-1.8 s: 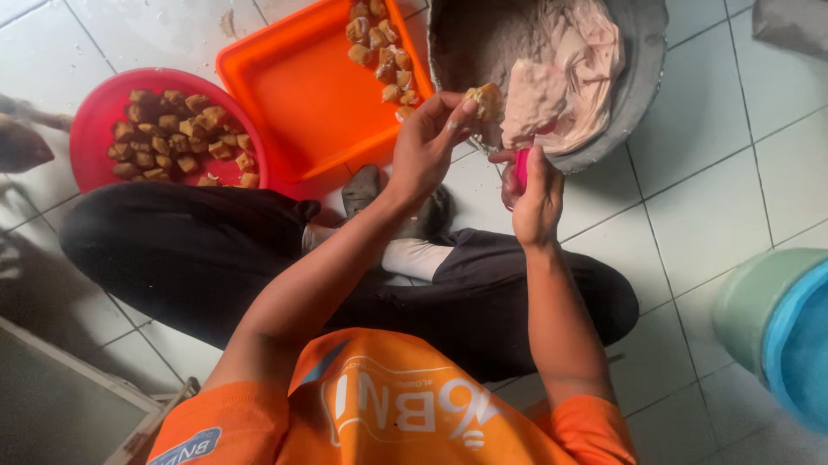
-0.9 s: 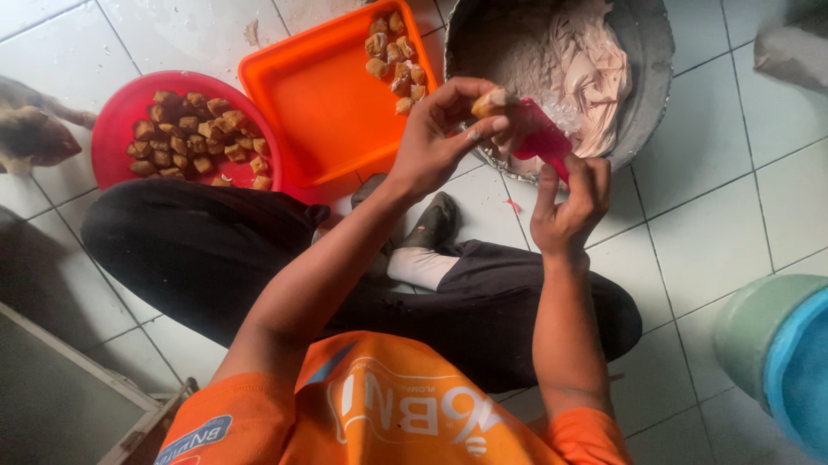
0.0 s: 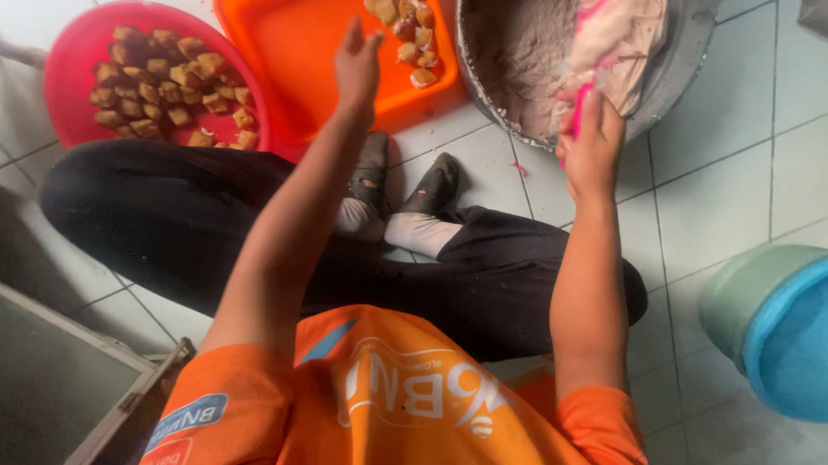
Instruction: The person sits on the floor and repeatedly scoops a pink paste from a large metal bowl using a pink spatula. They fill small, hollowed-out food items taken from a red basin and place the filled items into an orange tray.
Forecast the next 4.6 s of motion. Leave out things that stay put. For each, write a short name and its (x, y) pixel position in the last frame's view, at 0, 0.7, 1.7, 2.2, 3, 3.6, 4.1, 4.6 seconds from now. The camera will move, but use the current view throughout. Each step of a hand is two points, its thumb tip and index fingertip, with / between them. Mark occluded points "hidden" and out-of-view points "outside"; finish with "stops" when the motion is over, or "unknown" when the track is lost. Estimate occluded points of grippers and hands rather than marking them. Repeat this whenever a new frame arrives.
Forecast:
pink spatula: (589, 75) (501, 90) (575, 105) (547, 108) (574, 101) (615, 88) (507, 89) (536, 98)
fried tofu piece: hidden hidden (512, 133) (503, 57) (516, 60) (393, 11) hidden hidden
left hand: (381, 18)/outside (256, 102)/(249, 108) (498, 119)/(501, 112) (503, 54)/(500, 55) (533, 95)/(532, 40) (397, 2)/outside (239, 112)/(233, 118) (201, 76)/(195, 77)
right hand: (593, 95)/(563, 101) (520, 107)/(507, 95) (529, 138)/(536, 127) (561, 119)/(515, 137) (571, 122)/(581, 115) (623, 108)/(585, 112) (518, 98)/(513, 92) (541, 122)/(534, 110)

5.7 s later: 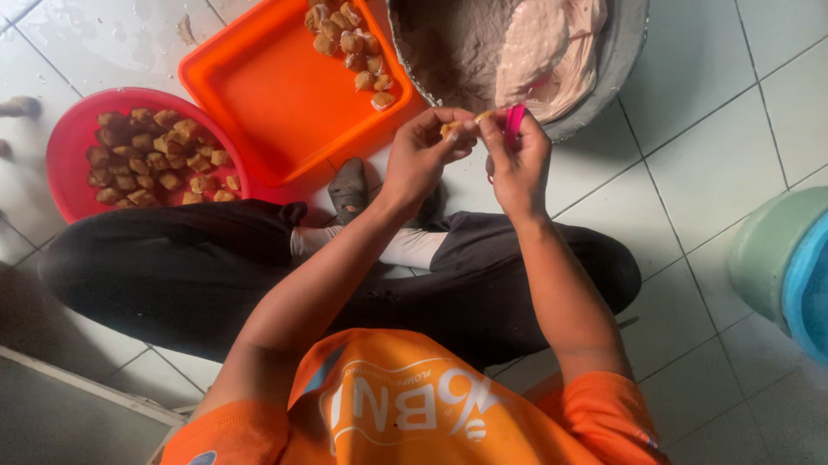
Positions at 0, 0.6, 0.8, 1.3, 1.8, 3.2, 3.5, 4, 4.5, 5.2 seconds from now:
pink spatula: (517, 101) (496, 95) (516, 91) (517, 100) (543, 86) (536, 83) (549, 92) (547, 92) (539, 105) (548, 106)
fried tofu piece: (466, 125) (464, 70) (469, 68) (386, 30) hidden (335, 85) stops
fried tofu piece: hidden hidden hidden hidden hidden hidden hidden (203, 100) (497, 122) (497, 133)
left hand: (461, 127)/(469, 118) (460, 97)/(440, 36) (461, 117)/(451, 35) (400, 60)/(397, 28) (322, 59)/(294, 47) (233, 150)/(219, 159) (201, 157)/(182, 158) (218, 94)/(201, 83) (487, 123)/(495, 82) (476, 136)/(491, 127)
right hand: (491, 122)/(487, 125) (510, 118)/(495, 120) (524, 114)/(522, 107) (525, 122)/(531, 115) (545, 101)/(523, 111) (533, 106)/(531, 100) (553, 102)/(545, 108) (540, 109)/(533, 111) (504, 129)/(505, 124) (506, 136)/(516, 127)

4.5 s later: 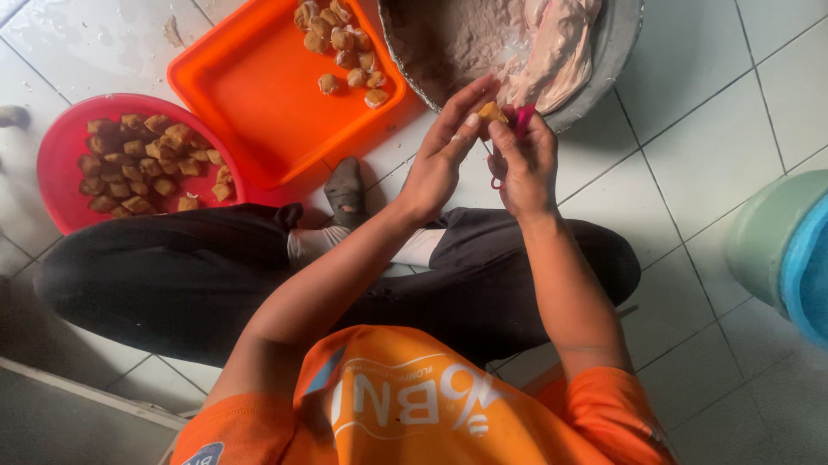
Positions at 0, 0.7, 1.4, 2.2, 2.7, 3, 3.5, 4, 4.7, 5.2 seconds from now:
pink spatula: (532, 98) (541, 98) (542, 109) (513, 104) (530, 85) (520, 98) (520, 89) (534, 75) (469, 101) (500, 85)
fried tofu piece: (490, 116) (490, 128) (488, 128) (468, 66) (491, 68) (462, 61) (371, 45) (342, 75) stops
fried tofu piece: hidden hidden hidden hidden hidden hidden hidden hidden (209, 178) (369, 80)
left hand: (480, 118)/(486, 76) (469, 132)/(484, 122) (482, 134)/(478, 124) (447, 69)/(459, 64) (471, 100)/(452, 21) (461, 93)/(432, 19) (381, 75)/(358, 30) (256, 59)/(217, 51) (206, 160)/(195, 193) (378, 104)/(364, 64)
right hand: (497, 124)/(498, 118) (500, 130)/(510, 121) (506, 125)/(499, 125) (524, 120)/(490, 127) (535, 112)/(532, 102) (528, 118)/(540, 108) (531, 111)/(514, 112) (539, 93)/(521, 99) (489, 111)/(476, 101) (485, 106)/(491, 112)

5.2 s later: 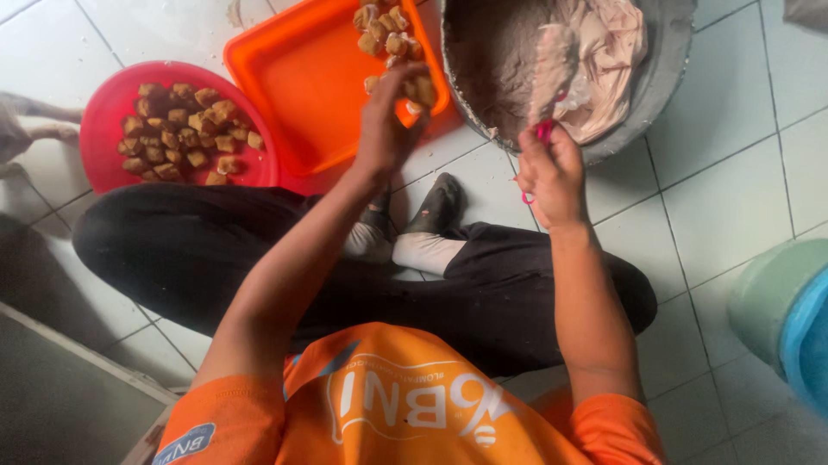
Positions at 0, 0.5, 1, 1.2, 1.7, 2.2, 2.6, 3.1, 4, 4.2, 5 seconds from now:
pink spatula: (546, 114) (550, 123) (553, 123) (560, 128) (552, 125) (523, 127) (542, 117) (556, 120) (571, 116) (559, 113) (520, 151)
fried tofu piece: (420, 90) (507, 141) (514, 147) (507, 146) (507, 153) (486, 79) (504, 97) (500, 104) (397, 111) stops
left hand: (423, 113)/(420, 74) (500, 143)/(502, 119) (508, 156)/(517, 133) (506, 151)/(512, 136) (497, 164)/(507, 146) (476, 84)/(474, 72) (491, 114)/(493, 64) (498, 129)/(495, 84) (402, 104)/(386, 101) (313, 71)/(283, 53) (263, 142)/(220, 164)
right hand: (529, 131)/(532, 138) (513, 155)/(522, 145) (522, 149)/(523, 144) (518, 147)/(522, 147) (521, 148)/(521, 148) (533, 145)/(500, 153) (551, 135)/(548, 127) (557, 140)/(574, 132) (578, 130)/(549, 141) (562, 131)/(554, 128) (533, 162)/(521, 154)

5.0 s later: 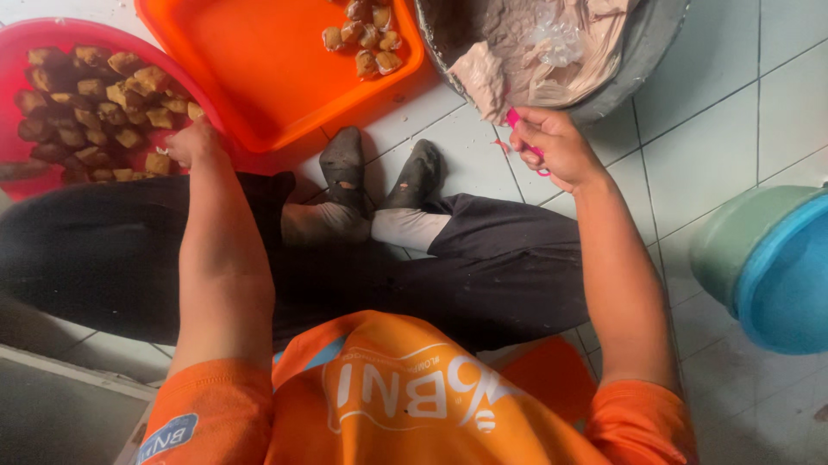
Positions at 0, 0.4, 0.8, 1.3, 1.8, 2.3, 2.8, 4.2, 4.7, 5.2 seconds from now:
pink spatula: (503, 111) (571, 78) (526, 94) (545, 96) (556, 91) (525, 104) (551, 85) (601, 77) (492, 88) (542, 88)
fried tofu piece: hidden (157, 116) (434, 80) (490, 127) (502, 125) (472, 59) (517, 70) (346, 51) stops
fried tofu piece: hidden hidden hidden hidden hidden hidden hidden hidden (186, 103) (235, 19)
left hand: (206, 103)/(157, 132) (145, 104)/(134, 106) (436, 86)/(430, 66) (488, 128)/(490, 116) (486, 122)/(492, 107) (477, 66)/(476, 60) (502, 114)/(505, 49) (201, 114)/(182, 115) (191, 78)/(188, 89) (244, 27)/(213, 10)
right hand: (518, 123)/(504, 114) (565, 99)/(559, 97) (490, 127)/(505, 119) (502, 132)/(512, 125) (527, 126)/(523, 123) (538, 116)/(501, 134) (552, 109)/(551, 101) (605, 91)/(570, 92) (507, 97)/(494, 85) (532, 108)/(536, 117)

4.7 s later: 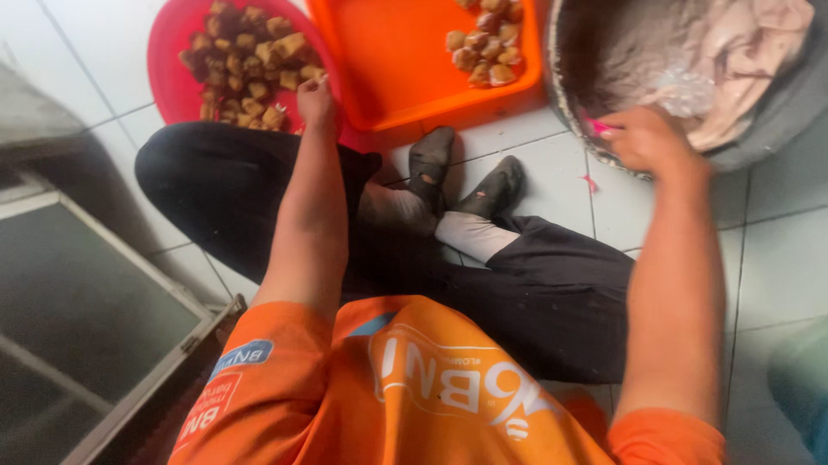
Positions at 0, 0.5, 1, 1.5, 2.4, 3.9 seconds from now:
pink spatula: (596, 125) (657, 135) (665, 135) (677, 139) (655, 137) (625, 124)
fried tofu piece: (312, 76) (382, 13) (615, 156) (612, 141) (605, 79) (444, 32)
left hand: (324, 56)/(318, 65) (388, 20)/(367, 2) (597, 144)/(608, 143) (588, 127)/(598, 133) (599, 100)/(613, 63) (268, 72)/(261, 69)
right hand: (610, 138)/(600, 123) (640, 153)/(641, 163) (607, 160)/(624, 150) (640, 156)/(633, 151) (654, 160)/(674, 151) (637, 147)/(631, 130)

